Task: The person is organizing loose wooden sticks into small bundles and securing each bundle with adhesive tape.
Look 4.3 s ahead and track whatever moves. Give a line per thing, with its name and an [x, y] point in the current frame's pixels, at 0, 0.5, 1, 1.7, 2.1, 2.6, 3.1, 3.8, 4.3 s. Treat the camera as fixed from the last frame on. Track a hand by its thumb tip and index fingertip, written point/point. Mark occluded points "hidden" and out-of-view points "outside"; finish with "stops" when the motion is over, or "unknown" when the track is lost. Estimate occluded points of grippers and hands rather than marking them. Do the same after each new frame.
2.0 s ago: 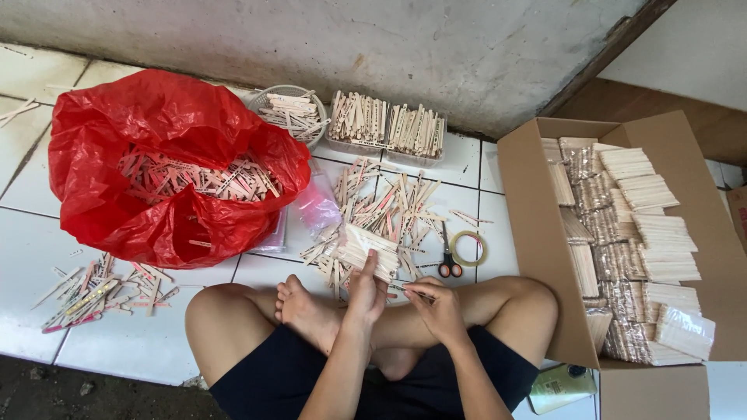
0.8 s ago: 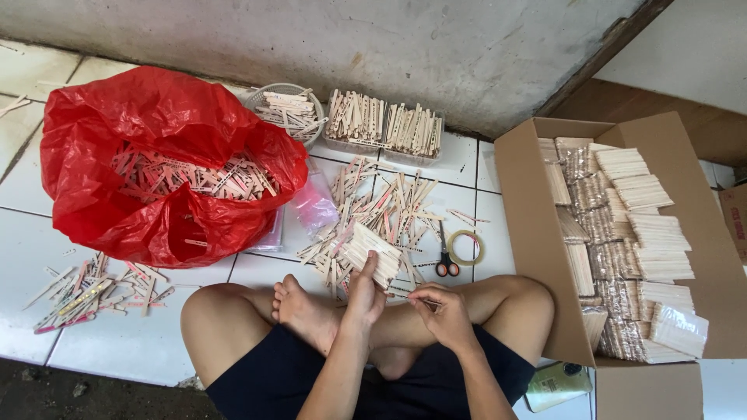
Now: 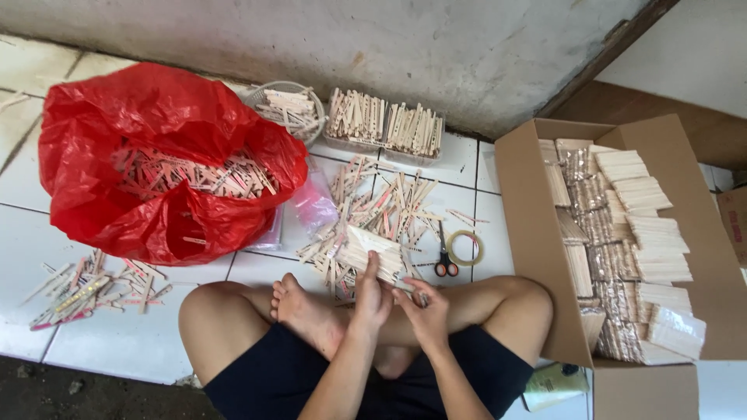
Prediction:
clear plastic packet of wooden sticks: [371, 252] [372, 254] [370, 251] [374, 252] [376, 252] [377, 265] [378, 265] [383, 269] [377, 260]
printed wooden stick: [404, 291] [408, 294] [414, 276] [405, 289] [403, 290] [406, 294] [402, 290] [408, 290] [398, 285]
left hand: [371, 255]/[387, 254] [373, 257]/[385, 250] [374, 256]/[382, 247] [377, 255]/[389, 255] [380, 258]/[389, 254] [390, 274]/[395, 271] [383, 270]/[411, 276] [384, 267]/[399, 289] [376, 266]/[377, 266]
right hand: [396, 295]/[401, 281] [392, 293]/[393, 286] [422, 294]/[422, 276] [414, 296]/[406, 287] [410, 299]/[404, 289] [412, 303]/[407, 292] [405, 297]/[403, 293] [403, 292]/[402, 292] [400, 294]/[403, 289]

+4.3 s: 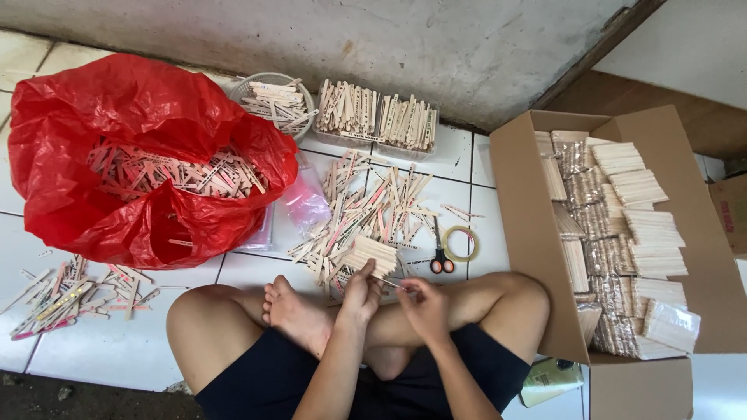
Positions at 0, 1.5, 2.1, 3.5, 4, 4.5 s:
clear plastic packet of wooden sticks: [370, 255] [377, 260] [360, 264] [345, 261] stops
left hand: [369, 262]/[371, 262] [383, 272]/[379, 261] [359, 259]/[368, 256] [342, 257]/[351, 252] [344, 258]/[352, 253] [351, 259]/[354, 257]
right hand: [395, 292]/[398, 286] [396, 286]/[405, 272] [391, 300]/[384, 275] [384, 288]/[381, 275] [372, 278]/[368, 264] [400, 243]/[403, 241]

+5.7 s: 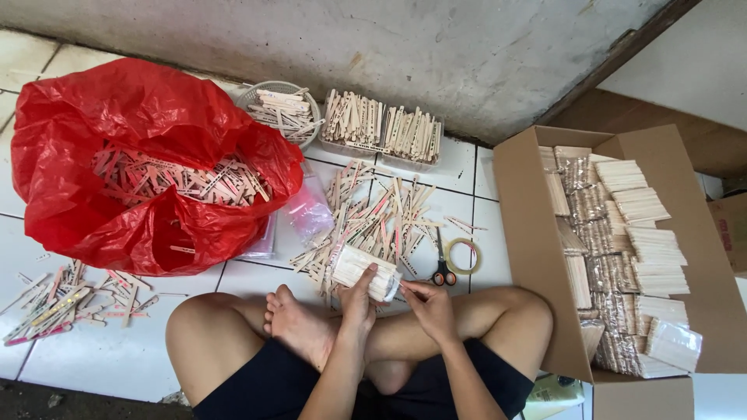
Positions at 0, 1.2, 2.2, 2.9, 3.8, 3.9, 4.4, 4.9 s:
printed wooden stick: hidden hidden [410, 273] [393, 276] [396, 274] hidden hidden hidden
left hand: [376, 265]/[360, 271] [364, 270]/[364, 269] [367, 263]/[346, 279] [375, 265]/[350, 272] [386, 267]/[360, 270] [387, 268]/[361, 270] [368, 269]/[366, 267] [372, 262]/[344, 274]
right hand: [403, 292]/[399, 281] [430, 289]/[438, 272] [406, 274]/[408, 268] [404, 293]/[395, 279] [405, 290]/[400, 276] [402, 287]/[408, 273] [390, 300]/[408, 273] [416, 266]/[416, 259]

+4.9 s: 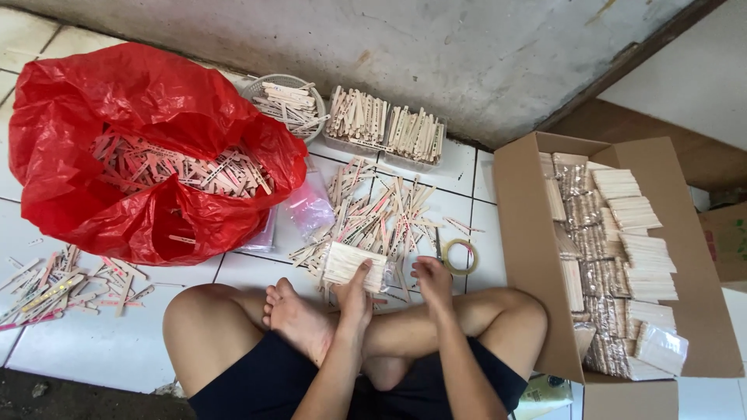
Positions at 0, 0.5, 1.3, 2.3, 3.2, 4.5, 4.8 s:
printed wooden stick: hidden hidden hidden hidden [400, 253] [396, 280] [392, 276]
left hand: [375, 259]/[345, 270] [376, 260]/[343, 271] [374, 260]/[348, 268] [370, 267]/[366, 267] [381, 254]/[348, 275] [364, 266]/[358, 260] [380, 260]/[354, 266]
right hand: [416, 266]/[416, 259] [405, 274]/[410, 270] [401, 283]/[396, 273] [402, 288]/[403, 276] [395, 254]/[399, 254] [401, 293]/[394, 276] [405, 292]/[395, 280]

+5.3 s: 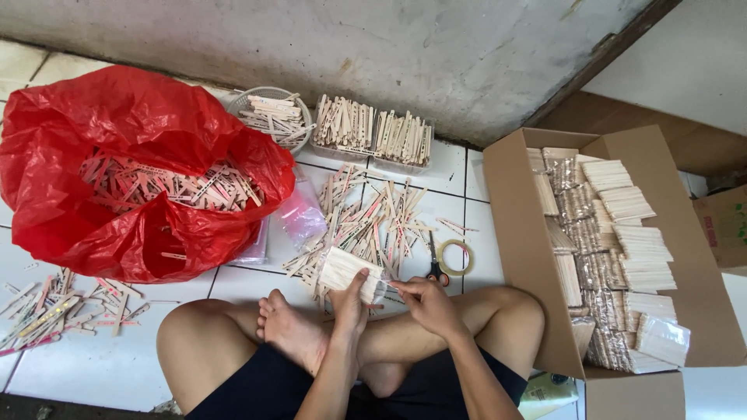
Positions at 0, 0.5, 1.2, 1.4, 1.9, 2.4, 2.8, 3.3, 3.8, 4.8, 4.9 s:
clear plastic packet of wooden sticks: [353, 275] [355, 274] [356, 275] [353, 274] [356, 274] [353, 276] [360, 279] [369, 279] [347, 267] [375, 267] [380, 263]
printed wooden stick: hidden hidden hidden hidden hidden hidden hidden hidden [407, 259] [426, 270] [432, 268]
left hand: [373, 270]/[352, 270] [374, 271]/[354, 269] [366, 272]/[359, 271] [366, 273]/[359, 272] [377, 275]/[361, 268] [361, 274]/[352, 270] [376, 276]/[357, 272] [386, 280]/[369, 273] [358, 267]/[332, 265] [381, 276]/[376, 275] [384, 281]/[380, 275]
right hand: [404, 297]/[388, 284] [405, 296]/[390, 282] [406, 297]/[386, 282] [400, 301]/[385, 285] [400, 298]/[389, 283] [412, 306]/[412, 294] [396, 297]/[393, 293] [392, 298]/[399, 283] [401, 263]/[407, 260] [393, 279]/[394, 279] [398, 279]/[401, 279]

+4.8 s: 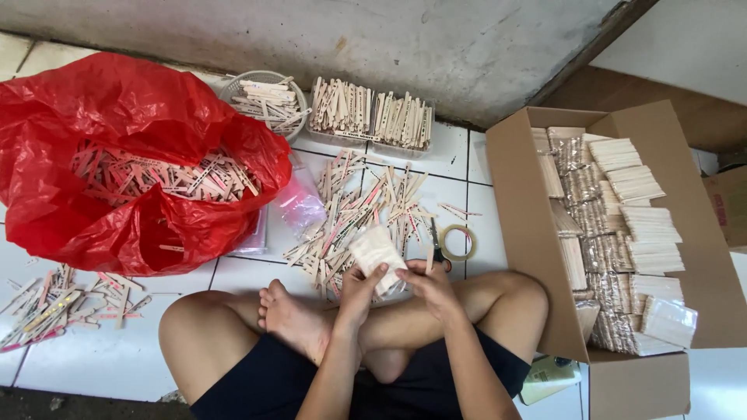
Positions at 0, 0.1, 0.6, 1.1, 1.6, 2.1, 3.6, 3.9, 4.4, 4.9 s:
clear plastic packet of wooden sticks: [378, 258] [383, 253] [399, 246] [412, 252] [405, 263] [396, 269] [355, 257] stops
printed wooden stick: [430, 260] [436, 258] [445, 256] [440, 253] [434, 261] [427, 268] [389, 276] stops
left hand: [384, 266]/[379, 265] [387, 272]/[384, 265] [402, 286]/[380, 251] [403, 281]/[404, 266] [417, 300]/[392, 245] [396, 274]/[382, 255] [367, 258]/[354, 257] [376, 259]/[360, 256] [373, 257]/[358, 257] [383, 266]/[367, 263]
right hand: [396, 270]/[398, 269] [401, 270]/[404, 269] [414, 263]/[418, 265] [415, 260]/[415, 264] [407, 265]/[411, 272] [398, 279]/[408, 285] [391, 287]/[389, 273] [392, 288]/[389, 278] [389, 290]/[385, 278] [394, 285]/[393, 278]

